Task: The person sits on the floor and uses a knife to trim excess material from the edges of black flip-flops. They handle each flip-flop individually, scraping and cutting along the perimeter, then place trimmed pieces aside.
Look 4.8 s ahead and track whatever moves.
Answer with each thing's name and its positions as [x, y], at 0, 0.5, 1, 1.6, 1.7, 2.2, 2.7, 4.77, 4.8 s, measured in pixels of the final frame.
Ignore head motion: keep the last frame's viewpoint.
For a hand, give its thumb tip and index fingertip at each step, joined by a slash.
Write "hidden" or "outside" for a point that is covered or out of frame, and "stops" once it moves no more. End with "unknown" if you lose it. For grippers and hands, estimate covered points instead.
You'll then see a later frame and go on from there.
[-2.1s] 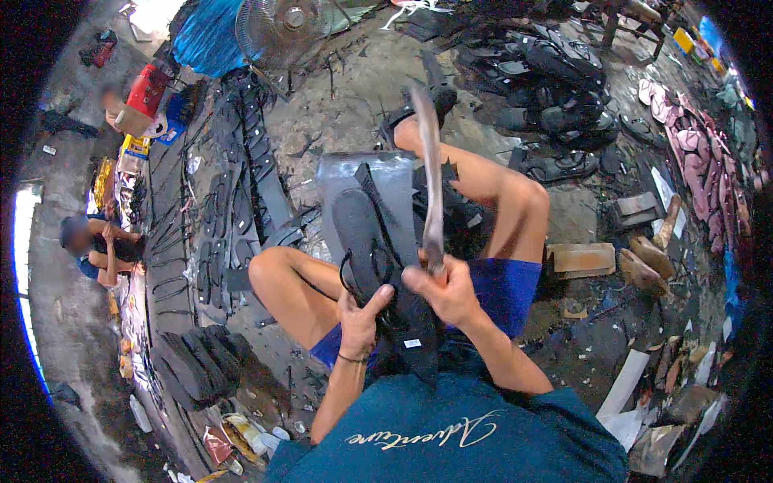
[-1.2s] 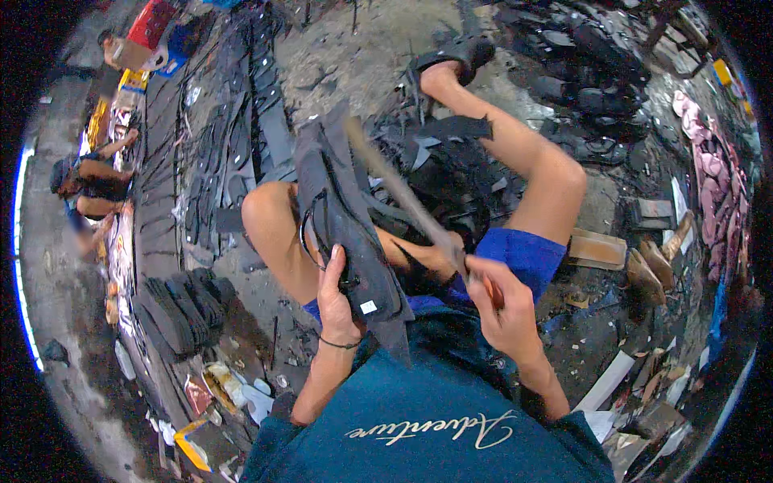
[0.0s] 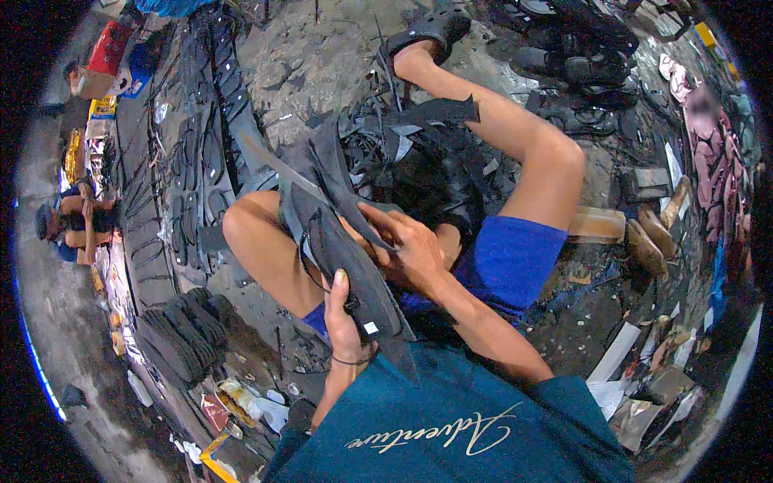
long knife with orange handle: [312, 191] [333, 85] [345, 175] [366, 296] [361, 288] [339, 287] [287, 184] [390, 287] [386, 288]
black flip-flop with white sticker: [336, 251] [337, 221] [275, 219] [297, 316] [298, 314] [320, 336] [299, 243] [337, 262] [336, 265]
squarish grey rubber offcut: hidden hidden hidden hidden hidden [327, 231] [396, 171] [458, 219] [458, 219]
left hand: [333, 274]/[351, 264] [356, 261]/[321, 227] [229, 158]/[234, 150] [263, 269]/[275, 265] [269, 271]/[279, 265] [316, 312]/[320, 290] [292, 321]/[277, 284] [339, 265]/[358, 248] [341, 269]/[359, 253]
right hand: [371, 228]/[364, 205] [338, 138]/[342, 151] [447, 171]/[447, 143] [426, 332]/[425, 306] [425, 324]/[427, 297] [431, 316]/[428, 283] [411, 253]/[422, 190] [449, 330]/[451, 308] [444, 328]/[444, 306]

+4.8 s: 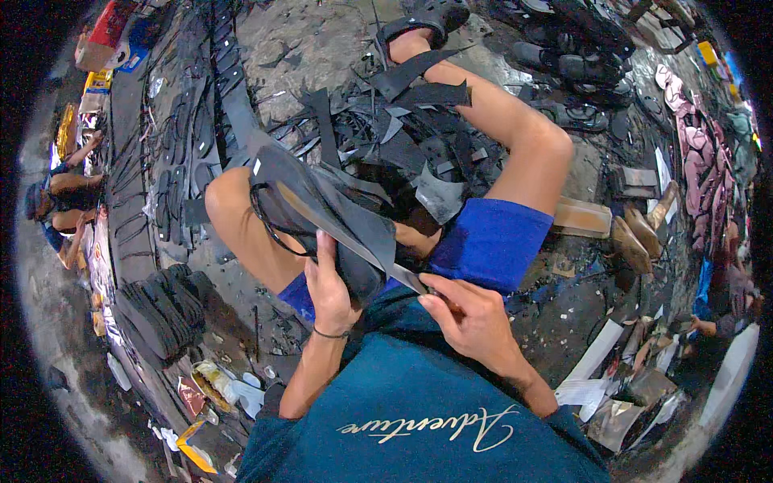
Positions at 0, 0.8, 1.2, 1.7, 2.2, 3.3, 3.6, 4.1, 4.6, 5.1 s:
long knife with orange handle: [366, 254] [328, 129] [338, 277] [291, 226] [362, 257] [481, 144] [420, 234] [352, 243] [592, 57] hidden
black flip-flop with white sticker: [316, 229] [342, 241] [279, 268] [306, 289] [292, 302] [288, 112] [315, 195] [309, 237] [519, 40] hidden
left hand: [321, 232]/[340, 219] [331, 252]/[330, 235] [222, 213]/[232, 201] [258, 233]/[261, 212] [278, 264]/[274, 221] [296, 214]/[274, 179] [329, 210]/[343, 201] [339, 277]/[342, 255] [301, 251]/[287, 221] [258, 225]/[236, 228]
right hand: [424, 298]/[425, 276] [350, 213]/[359, 196] [411, 313]/[407, 286] [367, 265]/[363, 235] [429, 288]/[422, 261] [499, 212]/[485, 191] [466, 298]/[473, 274] [411, 293]/[414, 271] [568, 144]/[555, 131] [587, 239]/[600, 240]

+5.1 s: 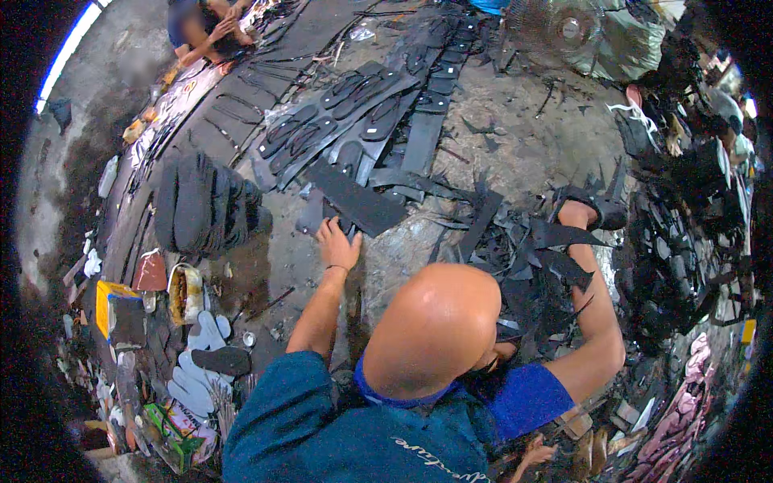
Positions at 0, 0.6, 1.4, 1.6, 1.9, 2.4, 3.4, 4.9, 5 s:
wide rubber sheet of black flip-flops: [432, 103] [422, 126] [455, 180] [441, 177] [445, 172] [443, 160] [583, 87] [601, 274] [588, 264]
narrow rubber strip of black flip-flops: [380, 121] [380, 121] [380, 121] [387, 163] [386, 158] [339, 186] hidden hidden hidden
left hand: [352, 235]/[335, 219] [367, 199]/[371, 207] [390, 277]/[388, 270] [341, 225]/[313, 212] [338, 208]/[318, 206] [281, 327]/[263, 318] [587, 151]/[649, 74] [526, 329]/[539, 315] [516, 325]/[519, 310]
right hand: [553, 435]/[561, 441] [638, 373]/[653, 372] [484, 268]/[481, 272] [480, 264]/[480, 268] [485, 261]/[483, 266] [479, 248]/[481, 253] unknown

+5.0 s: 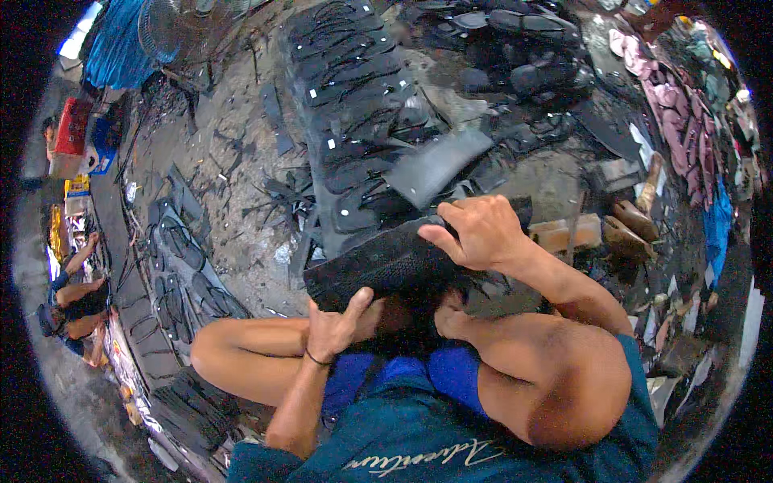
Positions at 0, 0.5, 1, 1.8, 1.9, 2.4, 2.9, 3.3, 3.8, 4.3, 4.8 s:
long knife with orange handle: [572, 235] [572, 235] [572, 235] [572, 235] [572, 235] [572, 235] [572, 235] [562, 252] [557, 243] [598, 223] [633, 278]
wide rubber sheet of black flip-flops: [362, 157] [359, 108] [344, 102] [401, 127] [405, 113] [381, 81] outside [469, 73] [474, 102] [456, 98] [526, 68]
black flip-flop with white sticker: hidden hidden hidden hidden hidden hidden hidden [288, 147] [310, 154] [317, 149] [325, 164]
left hand: [366, 286]/[358, 267] [337, 169]/[320, 177] [324, 195]/[319, 181] [361, 217]/[335, 187] [382, 216]/[349, 188] [329, 121]/[314, 135] outside [453, 184]/[458, 155] [371, 221]/[357, 204] [301, 208]/[300, 209] [386, 14]/[384, 5]
right hand: [422, 220]/[449, 203] [440, 85]/[455, 68] [457, 121]/[459, 127] [474, 141]/[482, 149] [473, 129]/[483, 145] [425, 137]/[461, 114] [360, 67]/[355, 76] [534, 285]/[553, 277] [550, 255]/[543, 254] [583, 270]/[593, 262] [598, 323]/[602, 310]

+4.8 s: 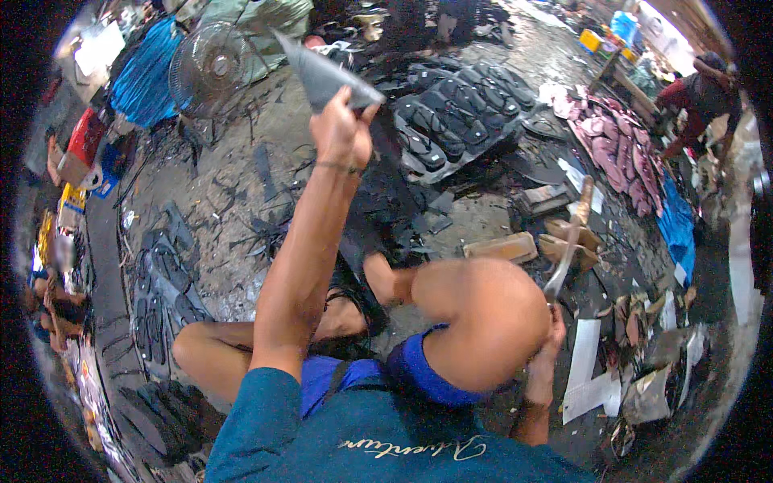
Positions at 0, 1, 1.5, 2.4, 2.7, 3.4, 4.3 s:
long knife with orange handle: [564, 266] [316, 271] [340, 266] [380, 258] [353, 236] [340, 236] hidden
wide rubber sheet of black flip-flops: [435, 121] [365, 184] [350, 175] [391, 161] [393, 166] [390, 181] [411, 187]
black flip-flop with white sticker: [299, 216] [318, 243] [329, 245] [280, 229] [282, 247] [291, 261] [325, 267]
long grey rubber offcut: hidden [292, 282] [280, 287] [232, 286] stops
left hand: [340, 90]/[340, 86] [310, 292]/[328, 307] [269, 304]/[294, 329] [299, 217]/[317, 222] [300, 241]/[314, 249] [307, 251]/[319, 255] [316, 260]/[333, 256]
right hand: [540, 310]/[543, 301] [366, 329]/[369, 316] [296, 269]/[303, 264] [408, 335]/[412, 320] [382, 314]/[387, 304] [376, 308]/[385, 299] [341, 287]/[344, 268]

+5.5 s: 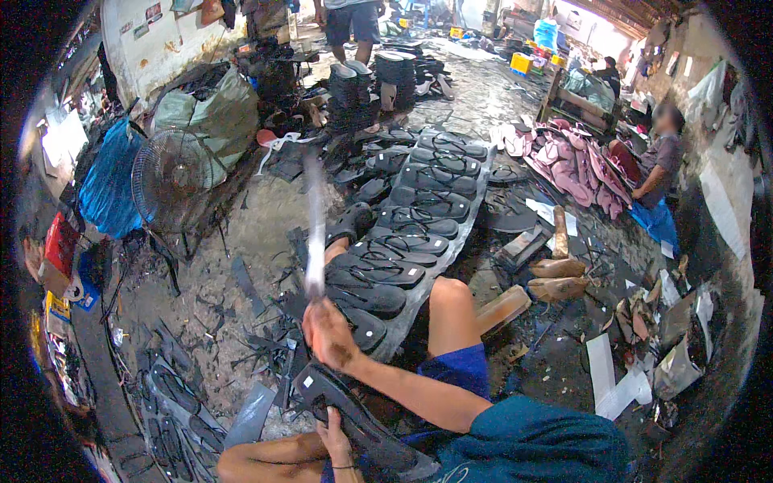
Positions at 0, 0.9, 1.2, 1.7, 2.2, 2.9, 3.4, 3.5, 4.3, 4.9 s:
long knife with orange handle: [315, 248] [300, 391] [313, 411] [329, 457] [274, 417] [372, 475] [339, 465] [279, 441] [371, 421] [306, 438]
black flip-flop with white sticker: [356, 423] [308, 425] [288, 460] [346, 481] [347, 472] outside outside outside [281, 429] [295, 453]
left hand: [327, 411]/[330, 406] [252, 434]/[245, 418] [208, 437]/[212, 430] [259, 457]/[256, 449] [273, 447]/[259, 437] outside/[321, 479] outside/[340, 470] [332, 472]/[295, 458] [286, 429]/[296, 415] [309, 462]/[315, 447]
right hand: [312, 317]/[310, 329] [363, 446]/[349, 421] [378, 428]/[361, 413] [390, 457]/[377, 445] [306, 412]/[298, 400] [432, 451]/[416, 440] [365, 461]/[333, 447] [357, 450]/[324, 436] [430, 431]/[421, 415] [362, 445]/[352, 431]

